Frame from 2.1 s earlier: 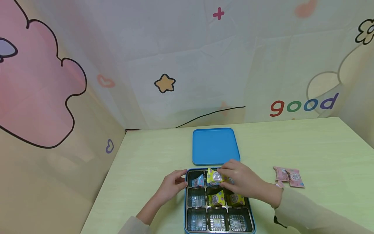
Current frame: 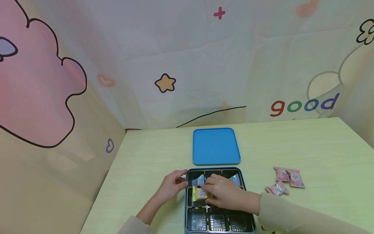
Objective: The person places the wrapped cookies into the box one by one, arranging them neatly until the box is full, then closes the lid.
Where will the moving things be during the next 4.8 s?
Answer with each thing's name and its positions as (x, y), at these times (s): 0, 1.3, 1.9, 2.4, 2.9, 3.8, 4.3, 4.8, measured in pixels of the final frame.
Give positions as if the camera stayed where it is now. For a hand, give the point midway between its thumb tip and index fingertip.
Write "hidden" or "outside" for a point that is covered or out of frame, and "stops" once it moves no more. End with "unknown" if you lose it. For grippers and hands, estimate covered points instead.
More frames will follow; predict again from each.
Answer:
right hand: (204, 190) (200, 193) (201, 195) (208, 189) (216, 182) (231, 176) (244, 171) (253, 173)

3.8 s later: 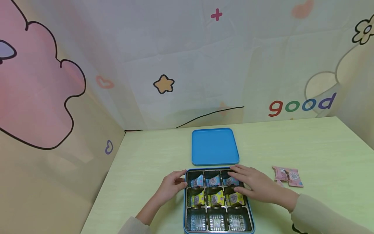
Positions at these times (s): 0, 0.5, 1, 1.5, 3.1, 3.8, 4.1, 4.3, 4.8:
pink wrapped cookie: (278, 184) (278, 184) (278, 184) (278, 184) (274, 190) (272, 187) (272, 186) (271, 185) (269, 184)
right hand: (230, 176) (243, 171) (251, 172) (257, 180) (270, 183) stops

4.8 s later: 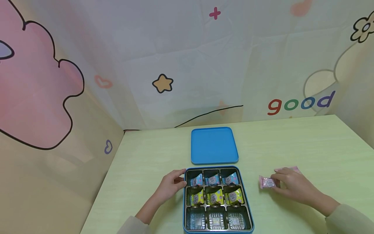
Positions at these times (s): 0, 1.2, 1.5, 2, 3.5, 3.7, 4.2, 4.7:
pink wrapped cookie: (268, 183) (257, 183) (255, 185) (250, 189) (239, 208) (239, 210) (239, 215) (237, 217)
right hand: (269, 181) (257, 180) (255, 182) (251, 186) (242, 205) (241, 207) (242, 211) (242, 212)

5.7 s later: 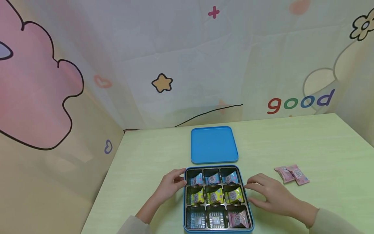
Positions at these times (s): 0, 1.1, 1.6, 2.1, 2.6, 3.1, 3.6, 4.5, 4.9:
pink wrapped cookie: (299, 175) (299, 175) (299, 175) (299, 175) (299, 175) (294, 172) (296, 172) (294, 168) (290, 167)
right hand: (243, 189) (258, 172) (266, 169) (274, 168) (283, 168) (288, 170) (293, 175) (292, 168) (288, 167)

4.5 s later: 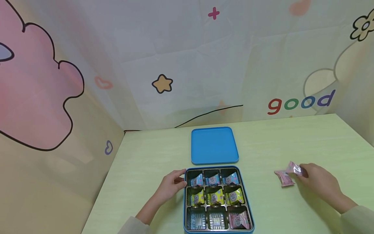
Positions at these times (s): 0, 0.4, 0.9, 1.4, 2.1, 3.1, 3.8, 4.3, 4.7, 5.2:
pink wrapped cookie: (295, 169) (291, 168) (283, 168) (276, 168) (265, 170) (248, 178) (238, 186) (232, 192) (228, 197) (223, 206)
right hand: (292, 169) (289, 167) (282, 168) (275, 169) (264, 171) (249, 177) (239, 183) (233, 188) (230, 193) (223, 201)

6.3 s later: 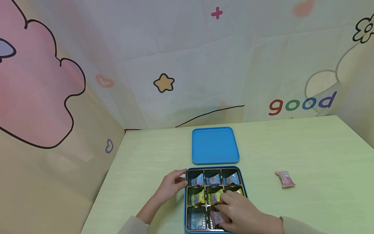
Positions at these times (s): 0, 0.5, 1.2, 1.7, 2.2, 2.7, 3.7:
right hand: (218, 212) (218, 209) (222, 198) (228, 189) (240, 175) (248, 170) (268, 168)

